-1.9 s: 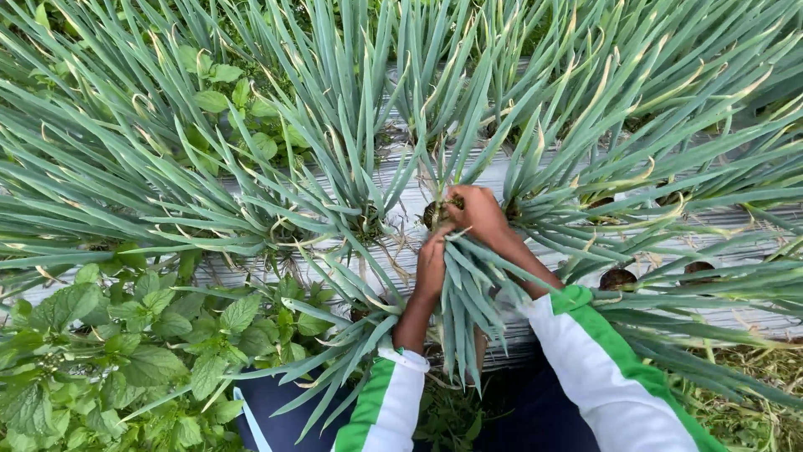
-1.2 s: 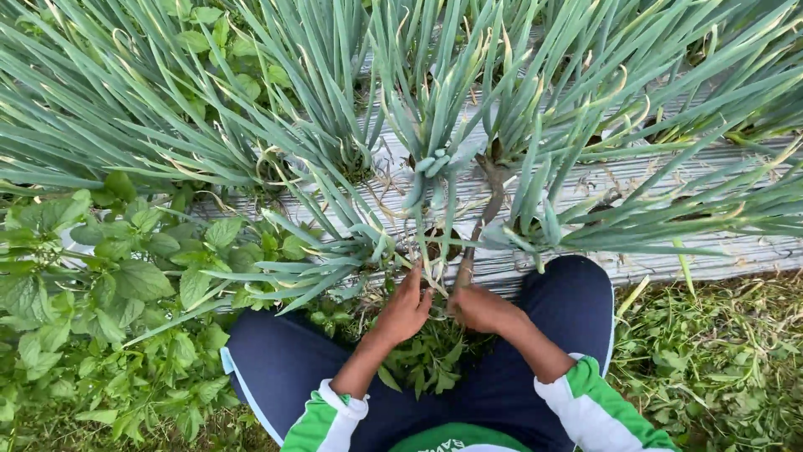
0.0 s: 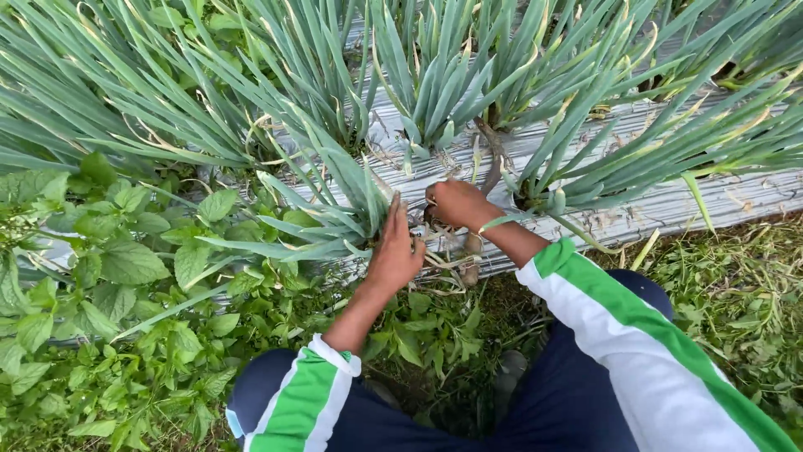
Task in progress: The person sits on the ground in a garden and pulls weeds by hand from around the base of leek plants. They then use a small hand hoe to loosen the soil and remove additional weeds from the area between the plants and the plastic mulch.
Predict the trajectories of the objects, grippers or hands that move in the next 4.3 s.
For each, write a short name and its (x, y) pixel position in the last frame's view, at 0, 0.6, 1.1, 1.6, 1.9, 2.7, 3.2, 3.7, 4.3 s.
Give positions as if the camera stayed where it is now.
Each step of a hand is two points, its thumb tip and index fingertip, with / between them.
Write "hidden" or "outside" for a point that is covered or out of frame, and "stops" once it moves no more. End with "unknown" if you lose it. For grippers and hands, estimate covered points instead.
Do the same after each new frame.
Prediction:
left hand: (417, 244)/(406, 202) (385, 228)/(362, 192) (389, 229)/(372, 199) (388, 229)/(374, 197) (392, 230)/(380, 200) (398, 219)/(388, 191) stops
right hand: (431, 213)/(439, 203) (379, 180)/(382, 157) (381, 179)/(385, 172) (416, 209)/(418, 211) (444, 233)/(436, 236) (429, 158)/(438, 141) (431, 164)/(438, 151) (425, 166)/(432, 157) (446, 218)/(446, 212)

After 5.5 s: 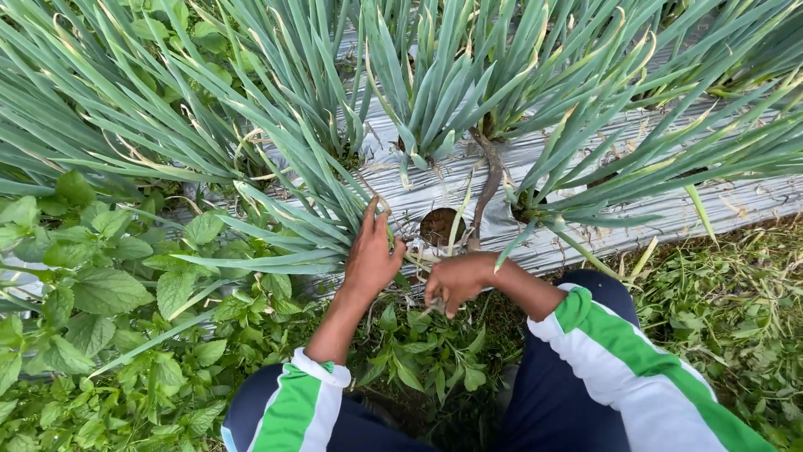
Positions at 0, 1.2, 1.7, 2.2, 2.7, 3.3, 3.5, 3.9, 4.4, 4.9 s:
curved sickle with wooden handle: (481, 207) (526, 245) (470, 208) (497, 272) (571, 381) (573, 379) (611, 389) (625, 386) (590, 355) (583, 339)
bunch of dry leek leaves: (427, 279) (446, 286) (431, 329) (460, 378) (482, 429) stops
left hand: (398, 244)/(390, 216) (460, 311)/(452, 283) (456, 364)/(453, 337) (475, 424)/(470, 419) (509, 409)/(531, 387) (503, 372)/(504, 351) (502, 361)/(500, 340) (501, 350)/(511, 342) (564, 336)/(574, 335) (557, 330)/(557, 328)
right hand: (451, 318)/(432, 307) (503, 266)/(516, 258) (477, 275)/(488, 270) (521, 313)/(525, 287) (553, 326)/(557, 302) (575, 340)/(557, 324) (586, 359)/(570, 350) (585, 349)/(576, 349) (552, 318)/(557, 329) (541, 319)/(553, 325)

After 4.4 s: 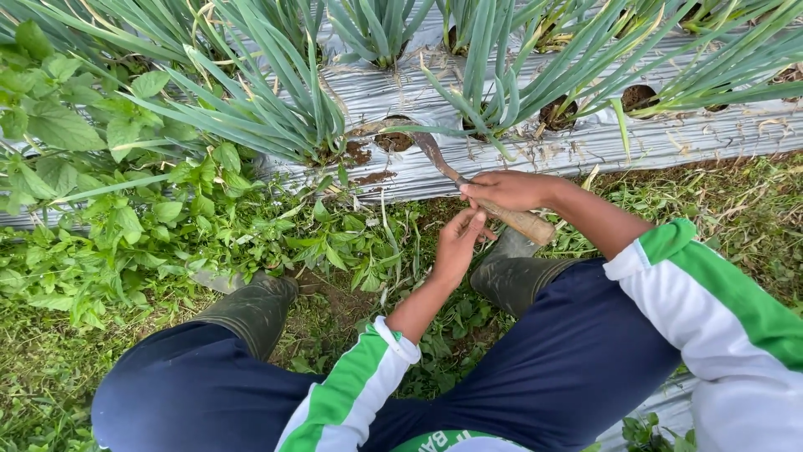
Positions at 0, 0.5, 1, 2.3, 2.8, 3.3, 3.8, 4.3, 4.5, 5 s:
curved sickle with wooden handle: (447, 169) (439, 166) (441, 168) (450, 169) (470, 173) (463, 187) (446, 186) (440, 199) (463, 203) (463, 200)
left hand: (480, 214)/(491, 217) (476, 212)/(478, 211) (480, 212)/(479, 211) (438, 261)/(452, 232) (414, 214)/(397, 206) (413, 218)/(393, 226) (404, 226)/(399, 238) stops
right hand: (461, 186)/(472, 205) (455, 190)/(471, 204) (459, 186)/(469, 198) (479, 196)/(492, 187) (509, 200)/(507, 186) (504, 212)/(506, 201) (485, 208)/(490, 203) (481, 213)/(486, 207) (509, 217)/(510, 210) (510, 208)/(511, 203)

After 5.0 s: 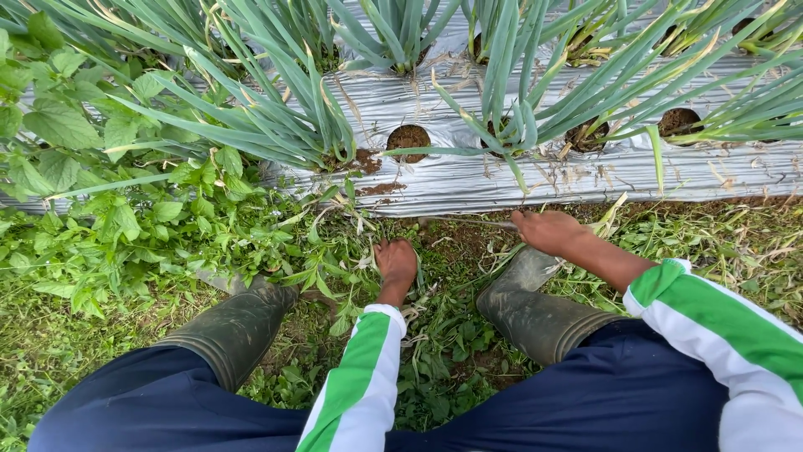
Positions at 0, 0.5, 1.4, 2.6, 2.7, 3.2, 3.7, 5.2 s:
curved sickle with wooden handle: (474, 221) (482, 193) (481, 233) (456, 220) (450, 208) (466, 222) (466, 241) (468, 232)
left hand: (408, 245)/(405, 257) (421, 214)/(425, 252) (408, 242)/(411, 256) (407, 242)/(402, 245) (406, 242)/(402, 245) (416, 239)/(412, 255) (419, 258)/(416, 266) (381, 266)/(371, 252)
right hand: (523, 235)/(525, 229) (524, 227)/(530, 218) (530, 252)/(532, 243) (497, 245)/(501, 239) (484, 238)/(492, 232) (501, 244)/(504, 239) (511, 260)/(510, 249) (514, 271)/(520, 252)

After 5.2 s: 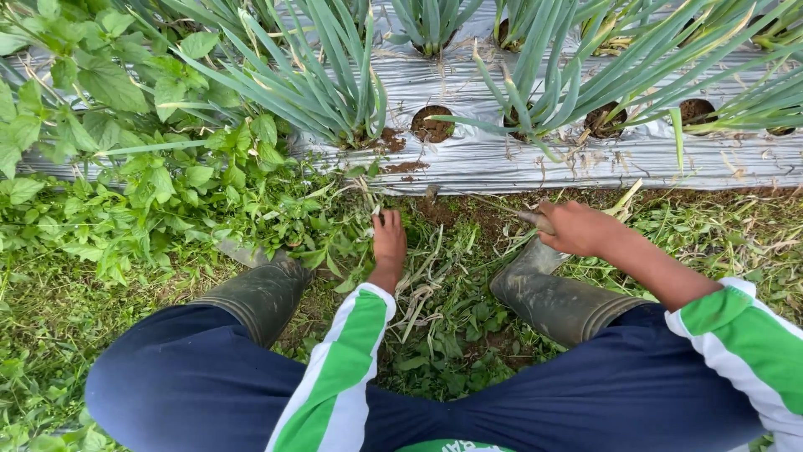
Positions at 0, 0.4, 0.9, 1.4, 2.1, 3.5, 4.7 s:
curved sickle with wooden handle: (496, 205) (464, 199) (476, 202) (477, 206) (460, 220) (462, 213) (490, 245)
left hand: (402, 241)/(392, 227) (400, 234)/(390, 229) (389, 182)/(396, 207) (414, 200)/(394, 209) (403, 227)/(403, 230) (402, 244)/(403, 250) (404, 252)/(406, 262)
right hand: (541, 241)/(545, 225) (494, 238)/(503, 226) (508, 240)/(516, 228) (508, 249)/(514, 234) (496, 252)/(500, 236) (474, 247)/(484, 226) (517, 269)/(516, 245)

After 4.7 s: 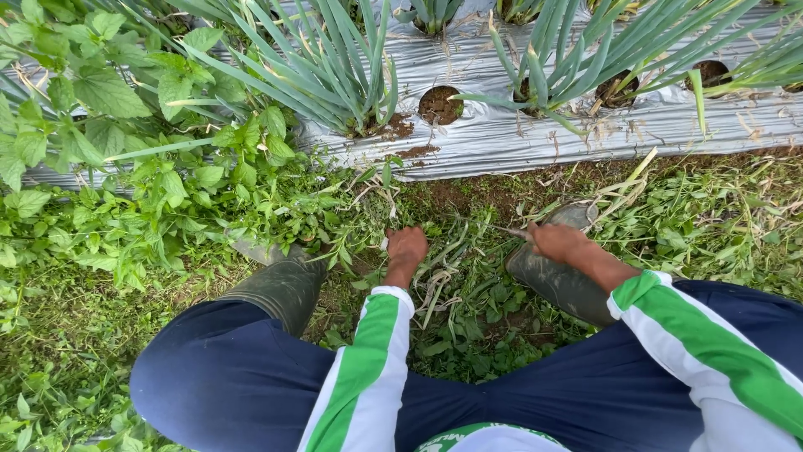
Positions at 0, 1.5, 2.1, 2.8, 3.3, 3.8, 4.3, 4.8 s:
curved sickle with wooden handle: (504, 230) (500, 173) (505, 173) (504, 184) (504, 195) (510, 203) (510, 200) (489, 213)
left hand: (417, 243)/(420, 253) (446, 194)/(441, 201) (441, 188)/(435, 191) (448, 217)/(425, 216) (442, 223)/(438, 236) (435, 229)/(434, 235) (453, 208)/(446, 240) (444, 241)/(439, 248)
right hand: (533, 253)/(530, 228) (525, 228)/(529, 211) (532, 231)/(535, 219) (536, 231)/(536, 214) (539, 239)/(540, 223) (549, 237)/(549, 221) (549, 239)/(548, 230) (527, 242)/(528, 226)

